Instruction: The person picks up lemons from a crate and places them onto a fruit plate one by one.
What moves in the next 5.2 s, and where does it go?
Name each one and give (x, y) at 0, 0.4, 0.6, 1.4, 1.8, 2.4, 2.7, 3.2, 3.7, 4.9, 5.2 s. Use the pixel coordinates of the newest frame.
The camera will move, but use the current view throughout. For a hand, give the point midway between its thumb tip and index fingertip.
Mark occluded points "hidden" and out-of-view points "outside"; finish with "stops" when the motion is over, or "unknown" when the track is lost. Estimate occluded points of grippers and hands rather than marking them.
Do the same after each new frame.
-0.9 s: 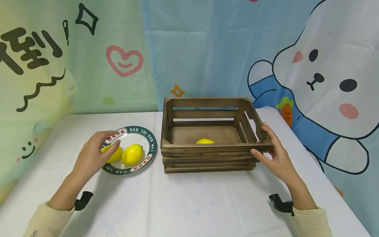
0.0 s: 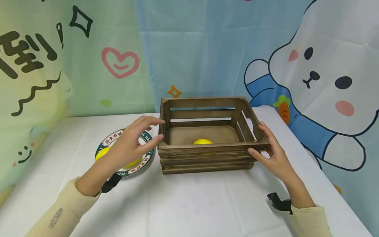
yellow lemon: (203, 142) (203, 142) (203, 142) (203, 142) (203, 142) (203, 142) (203, 142) (203, 142) (200, 143) (206, 136) (206, 132)
left hand: (168, 130) (183, 126) (189, 123) (214, 119) (217, 132) (214, 140) (212, 145) (211, 145) (209, 148) (216, 139) (216, 133)

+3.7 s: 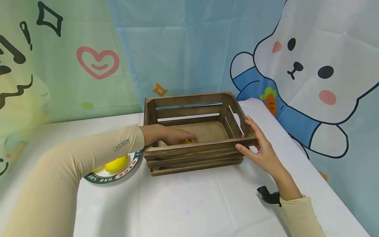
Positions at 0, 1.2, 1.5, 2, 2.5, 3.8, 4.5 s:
yellow lemon: (188, 141) (193, 134) (192, 130) (186, 123) (170, 133) (103, 163) (101, 169)
left hand: (198, 146) (203, 136) (203, 131) (200, 122) (184, 130) (117, 157) (115, 164)

